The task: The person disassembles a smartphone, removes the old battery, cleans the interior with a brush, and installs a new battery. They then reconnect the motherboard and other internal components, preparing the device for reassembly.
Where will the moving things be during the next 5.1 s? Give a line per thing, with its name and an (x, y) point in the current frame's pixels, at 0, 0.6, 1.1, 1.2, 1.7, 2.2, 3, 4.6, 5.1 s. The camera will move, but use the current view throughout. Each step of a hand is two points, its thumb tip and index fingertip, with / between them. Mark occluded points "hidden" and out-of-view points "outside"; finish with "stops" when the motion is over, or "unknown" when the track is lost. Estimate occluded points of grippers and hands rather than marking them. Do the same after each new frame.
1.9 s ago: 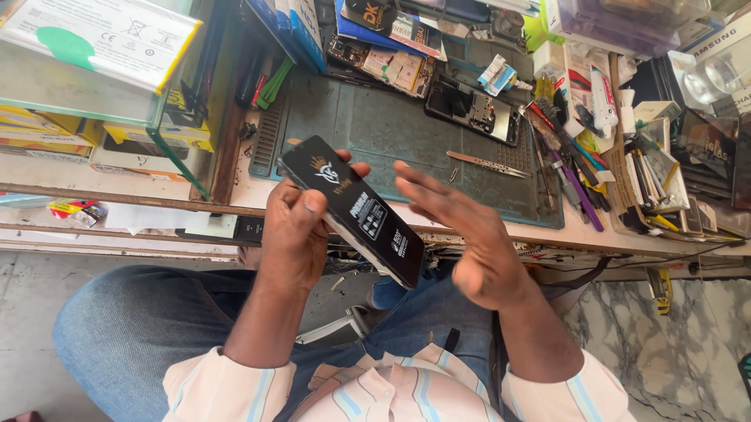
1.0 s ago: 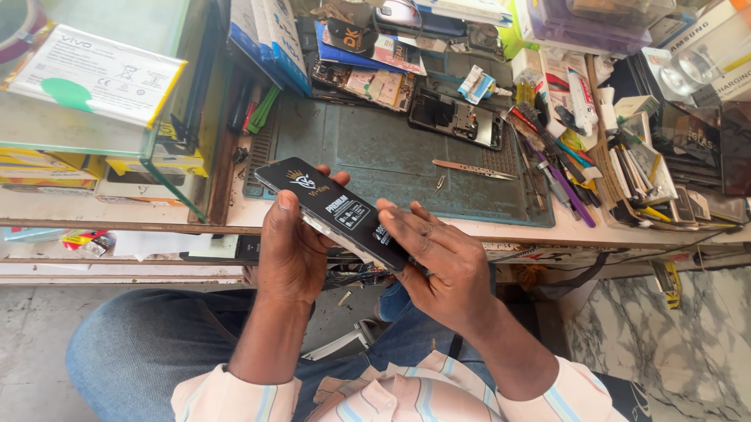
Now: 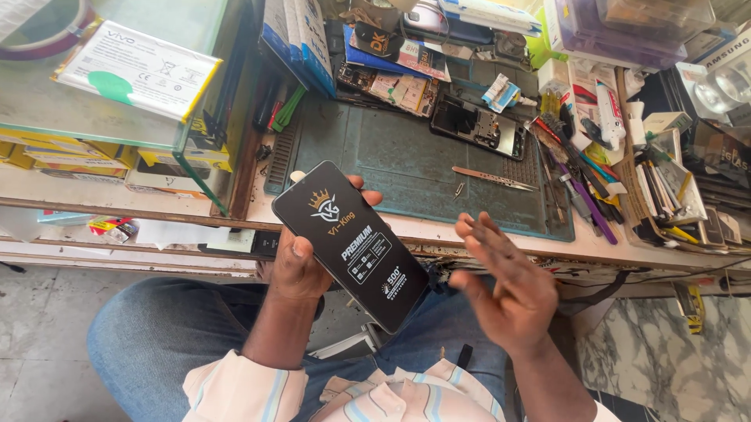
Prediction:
opened smartphone: (352, 246) (369, 244) (389, 247) (393, 248) (417, 241) (417, 246) (406, 246) (609, 201) (601, 207)
white bubble-wrap pad: (14, 11) (14, 11) (14, 11) (14, 11) (14, 11) (14, 11) (14, 11) (352, 73) (379, 176)
left hand: (303, 246)/(349, 178) (339, 253)/(361, 184) (387, 244)/(386, 194) (393, 240)/(384, 196) (374, 208)/(376, 212) (372, 210)/(378, 216) (372, 200)/(378, 200) (371, 187)/(396, 27) (415, 206)/(425, 155)
right hand: (449, 279)/(468, 242) (469, 288)/(456, 246) (397, 304)/(407, 264) (401, 300)/(410, 263) (436, 298)/(435, 249) (446, 291)/(432, 243) (442, 285)/(433, 243) (609, 244)/(615, 210) (605, 246)/(608, 214)

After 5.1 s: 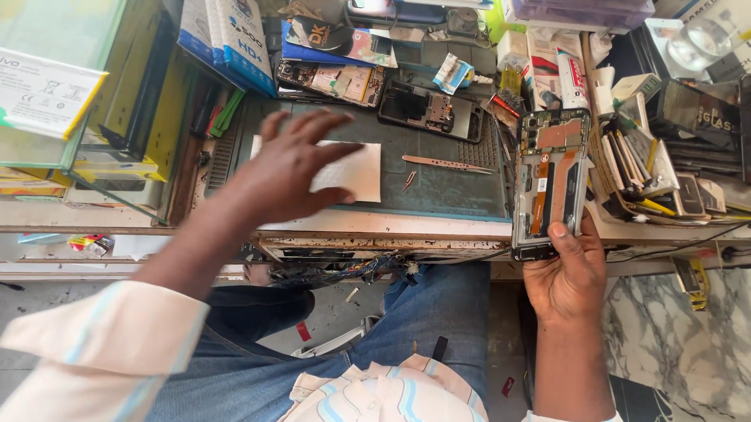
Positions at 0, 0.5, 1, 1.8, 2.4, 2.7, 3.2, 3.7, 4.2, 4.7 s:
opened smartphone: (552, 184) (565, 183) (573, 186) (592, 197) (579, 195) (576, 181) (428, 142) (356, 159) (354, 164) (353, 165)
white bubble-wrap pad: (323, 171) (310, 167) (310, 167) (310, 167) (310, 167) (310, 167) (337, 166) (346, 178) (360, 182) (360, 182)
metal tweezers: (446, 164) (446, 164) (463, 164) (485, 142) (488, 153) stops
small metal screwdriver bit: (410, 179) (413, 179) (451, 184) (517, 194) (517, 194) hidden hidden hidden hidden hidden
left hand: (353, 199)/(358, 146) (409, 183)/(401, 182) (448, 195)/(444, 195) (480, 165)/(466, 148) (478, 183)/(475, 176) (450, 182)/(443, 174) (316, 190)/(280, 145) (313, 196)/(259, 120) (313, 198)/(263, 123) (314, 198)/(275, 133)
right hand: (555, 227)/(561, 191) (567, 227)/(573, 192) (573, 231)/(581, 200) (591, 242)/(600, 213) (582, 239)/(590, 209) (577, 226)/(585, 199) (458, 167)/(453, 143) (387, 162)/(381, 144) (385, 166)/(374, 140) (391, 167)/(377, 142)

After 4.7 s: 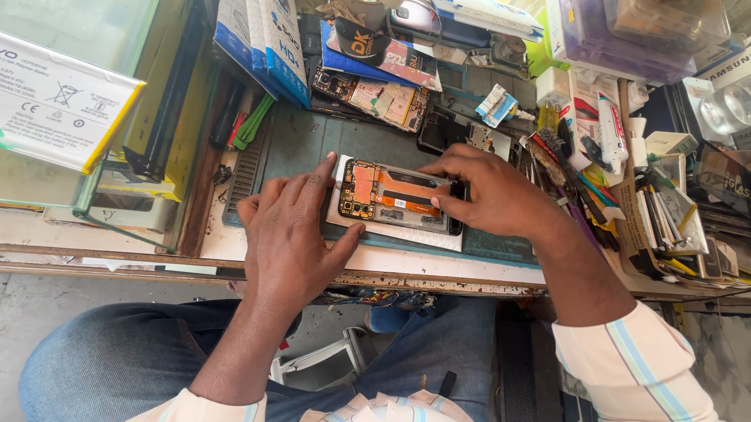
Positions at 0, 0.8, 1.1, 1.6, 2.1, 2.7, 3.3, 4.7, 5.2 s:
opened smartphone: (400, 197) (392, 199) (388, 201) (381, 203) (381, 203) (380, 202) (383, 206) (397, 203) (393, 204)
left hand: (354, 228)/(325, 154) (350, 229)/(331, 168) (350, 228)/(330, 169) (347, 228)/(327, 173) (346, 226)/(329, 177) (349, 228)/(331, 179) (349, 228)/(331, 181) (356, 233)/(356, 206) (356, 234)/(357, 206)
right hand: (435, 202)/(422, 172) (388, 211)/(384, 188) (394, 212)/(379, 192) (395, 218)/(373, 201) (391, 217)/(369, 201) (385, 224)/(367, 199) (386, 220)/(368, 203) (446, 240)/(427, 219) (417, 235)/(396, 213)

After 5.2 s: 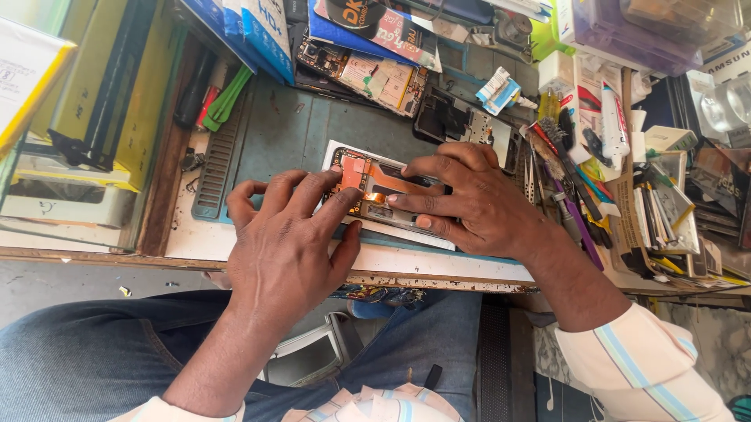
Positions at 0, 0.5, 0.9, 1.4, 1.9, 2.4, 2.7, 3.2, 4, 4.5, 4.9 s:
right hand: (416, 229)/(394, 204) (405, 205)/(382, 205) (407, 205)/(378, 201) (403, 203)/(378, 207) (403, 212)/(387, 197) (401, 212)/(376, 184) (400, 214)/(374, 192) (399, 212)/(382, 196) (404, 204)/(371, 203) stops

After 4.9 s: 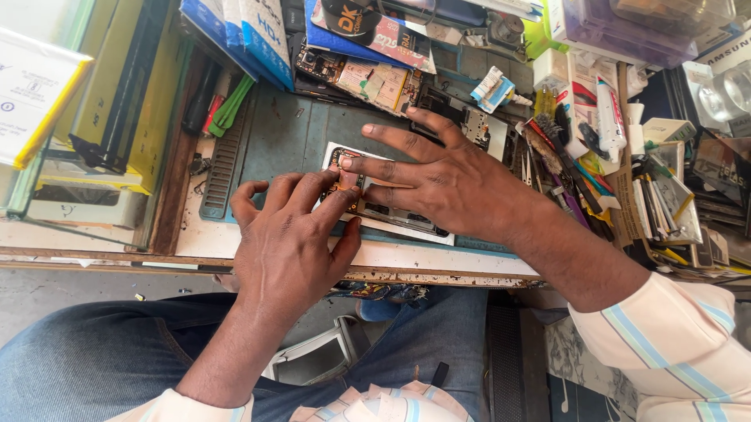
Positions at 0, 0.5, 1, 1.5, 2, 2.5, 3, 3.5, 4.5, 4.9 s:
right hand: (400, 203)/(366, 198) (400, 205)/(373, 205) (401, 202)/(371, 197) (394, 212)/(377, 187) (402, 211)/(391, 198) (407, 207)/(390, 202) (402, 201)/(379, 198) (391, 200)/(377, 193) (388, 197)/(368, 192) (386, 196)/(368, 189)

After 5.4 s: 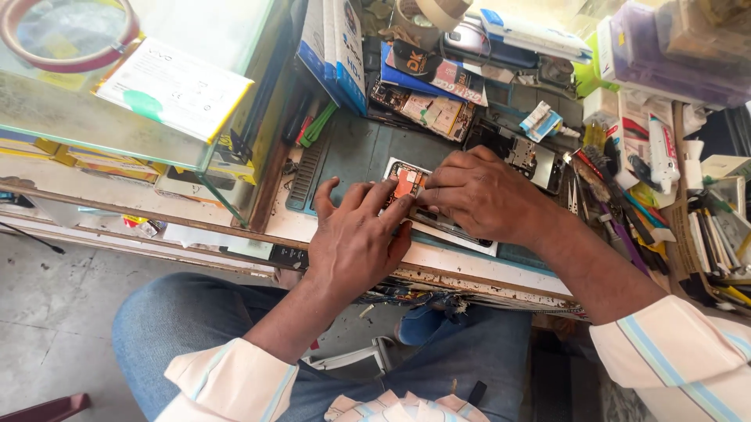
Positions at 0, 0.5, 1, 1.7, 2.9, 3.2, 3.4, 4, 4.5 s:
opened smartphone: (440, 205) (437, 209) (431, 208) (406, 202) (431, 210) stops
white Vivo battery with yellow edges: (174, 89) (174, 89) (213, 73) (108, 10) (177, 61) (165, 13) outside (184, 67) hidden
red tape roll: (68, 26) (68, 26) (68, 26) outside outside stops
right hand: (447, 212)/(422, 198) (202, 91)/(228, 33) (197, 100)/(213, 39) outside (158, 87)/outside (132, 15)/outside (150, 40)/outside (169, 91)/(110, 9) (137, 53)/outside

